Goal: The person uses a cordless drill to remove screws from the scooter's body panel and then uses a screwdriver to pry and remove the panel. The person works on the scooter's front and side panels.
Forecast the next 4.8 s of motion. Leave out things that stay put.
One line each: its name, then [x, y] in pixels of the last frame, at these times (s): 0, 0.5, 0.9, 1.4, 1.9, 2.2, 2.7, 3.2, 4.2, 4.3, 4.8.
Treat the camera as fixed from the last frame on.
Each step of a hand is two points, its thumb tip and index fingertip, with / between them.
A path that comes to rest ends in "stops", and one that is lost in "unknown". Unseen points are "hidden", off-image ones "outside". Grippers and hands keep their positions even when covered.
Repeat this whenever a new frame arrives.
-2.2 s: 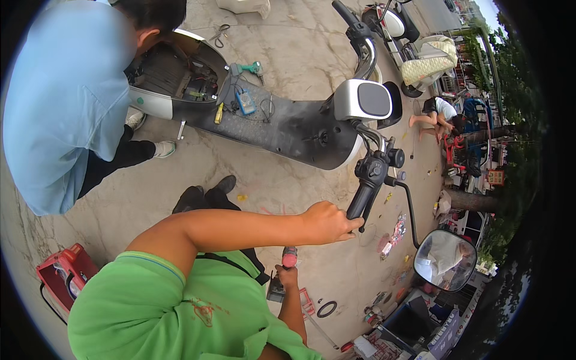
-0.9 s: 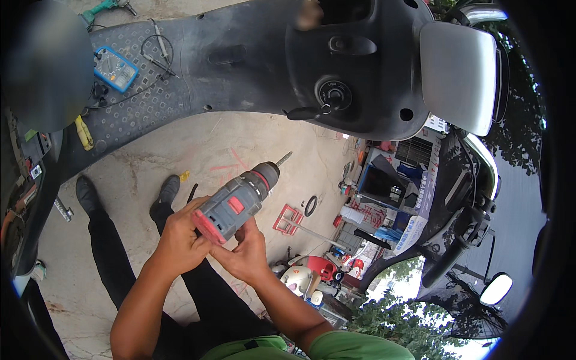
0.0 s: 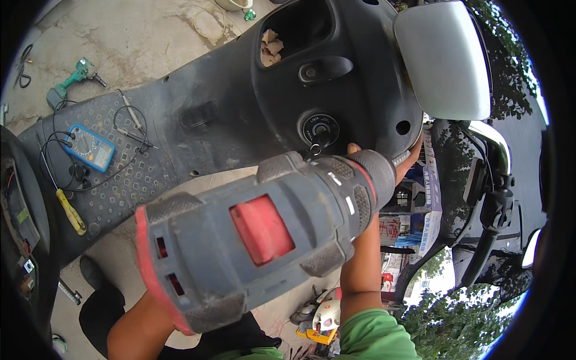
red and grey cordless drill: [265, 234] [374, 121] [368, 128] [348, 121] [338, 122] [346, 117] [337, 106] [330, 104] [326, 106] [313, 112] [263, 114]
left hand: [240, 275]/[239, 243] [323, 189]/[314, 140] [329, 180]/[321, 135] [345, 179]/[304, 137] [349, 170]/[293, 138] [358, 171]/[301, 126] [334, 167]/[310, 128] [324, 161]/[303, 131] [322, 164]/[301, 134] [319, 173]/[293, 134] [290, 182]/[264, 120]
right hand: [348, 141]/[417, 131] [349, 141]/[424, 131] [349, 132]/[417, 124] [348, 128]/[417, 125] stops

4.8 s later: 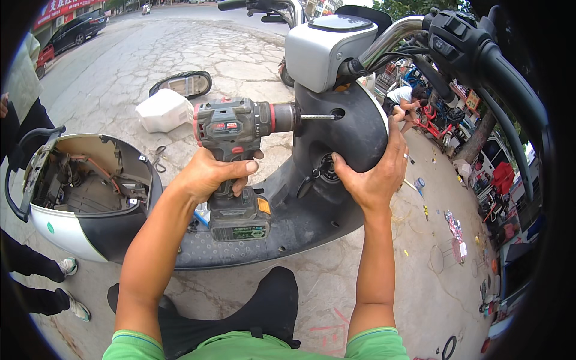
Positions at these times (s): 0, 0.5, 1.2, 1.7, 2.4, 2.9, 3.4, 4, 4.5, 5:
red and grey cordless drill: [234, 135] [201, 214] [272, 253] [301, 236] [307, 229] [304, 226] [307, 228] [307, 226] [293, 227] [298, 227]
left hand: [257, 166]/[254, 149] [221, 246]/[219, 226] [285, 270]/[281, 262] [311, 252]/[307, 246] [312, 246]/[312, 236] [313, 242]/[308, 238] [313, 245]/[312, 239] [311, 244]/[311, 238] [301, 243]/[295, 240] [303, 244]/[303, 238]
right hand: [342, 153]/[394, 116] [334, 218]/[340, 189] [375, 237]/[369, 234] [331, 274]/[328, 272] [330, 312]/[325, 307] [318, 315]/[317, 310] [309, 310]/[307, 306] [308, 307]/[307, 303] [311, 303]/[311, 299] [310, 301]/[310, 298]

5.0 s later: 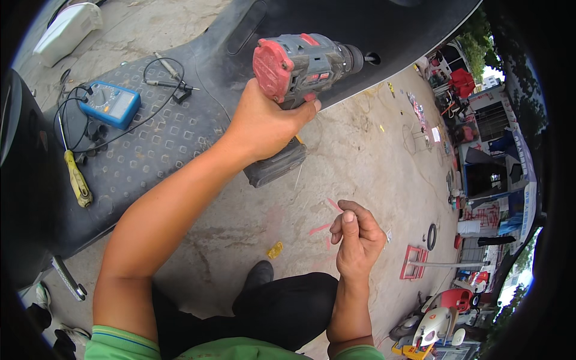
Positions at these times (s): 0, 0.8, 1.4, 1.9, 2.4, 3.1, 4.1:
red and grey cordless drill: [299, 72] [318, 65] [325, 83] [324, 72] [327, 76] [320, 77] [325, 78]
left hand: [317, 105]/[310, 93] [329, 95]/[326, 87] [333, 111]/[327, 99] [333, 101]/[324, 96] [333, 103]/[326, 95] [331, 106]/[326, 96] [329, 109]/[326, 94]

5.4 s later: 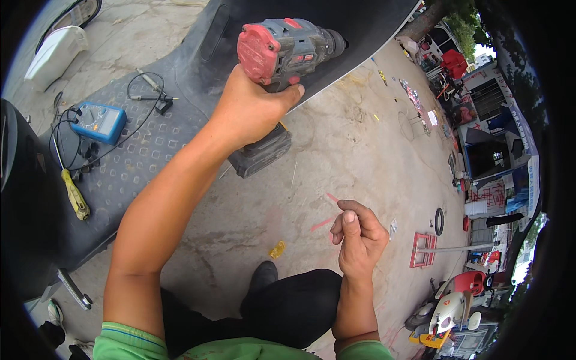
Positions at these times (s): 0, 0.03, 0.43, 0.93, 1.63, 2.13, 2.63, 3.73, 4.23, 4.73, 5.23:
red and grey cordless drill: [284, 56] [285, 55] [284, 57] [241, 182] [278, 201] [285, 189] [302, 127] [327, 81] [329, 84] [337, 94] [333, 86]
left hand: [300, 90]/[295, 78] [300, 90]/[296, 79] [299, 92]/[294, 83] [265, 203]/[265, 191] [277, 217]/[272, 200] [285, 207]/[281, 184] [297, 161]/[287, 120] [307, 108]/[300, 103] [308, 114]/[305, 102] stops
right hand: [349, 212]/[342, 205] [349, 212]/[341, 204] [349, 211]/[341, 205] [343, 201]/[337, 194] [329, 183]/[323, 181] [319, 184]/[316, 179] [333, 190]/[330, 186] [327, 176]/[320, 183] [326, 176]/[319, 182] [327, 178]/[321, 185] [333, 180]/[327, 180]

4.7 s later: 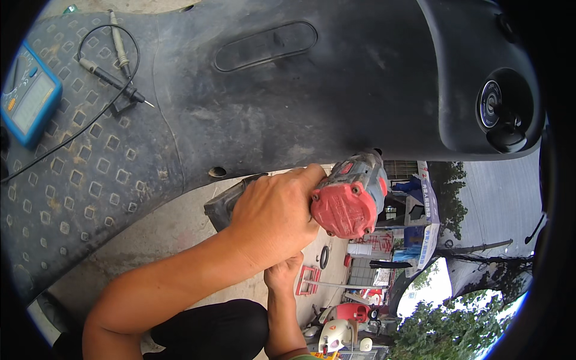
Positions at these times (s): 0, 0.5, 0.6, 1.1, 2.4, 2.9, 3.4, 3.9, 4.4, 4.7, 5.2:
red and grey cordless drill: [348, 198] [346, 188] [347, 182] [348, 183] [347, 190] [347, 195] [345, 191] [314, 211] [255, 220] [239, 250] [265, 246]
left hand: [312, 204]/[310, 187] [312, 200]/[309, 185] [314, 196]/[310, 185] [315, 196]/[310, 186] [312, 203]/[307, 188] [313, 208]/[309, 192] [309, 210]/[306, 188] [303, 232]/[293, 206] [251, 252]/[245, 238] [238, 265]/[238, 243] [262, 264]/[259, 239]

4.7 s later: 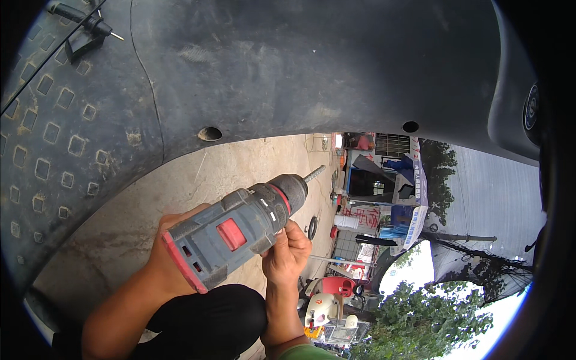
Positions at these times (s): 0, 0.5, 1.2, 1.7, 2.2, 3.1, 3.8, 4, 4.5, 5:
red and grey cordless drill: [236, 234] [270, 232] [382, 182] [382, 180] [384, 151] [360, 106] [332, 118] [352, 95] [385, 97] [369, 92]
left hand: [235, 252]/[235, 225] [266, 254]/[263, 222] [335, 190]/[330, 166] [336, 187]/[331, 168] [345, 169]/[335, 153] [338, 152]/[345, 124] [328, 157]/[329, 137] [337, 148]/[336, 124] [353, 152]/[364, 122] [340, 151]/[346, 123]
right hand: [278, 224]/[269, 216] [286, 226]/[276, 218] [282, 224]/[272, 219] [282, 225]/[270, 219] [285, 227]/[274, 220] [308, 254]/[298, 245] [318, 267]/[310, 257] [324, 273]/[317, 264] [324, 270]/[314, 260] [322, 268]/[314, 259]

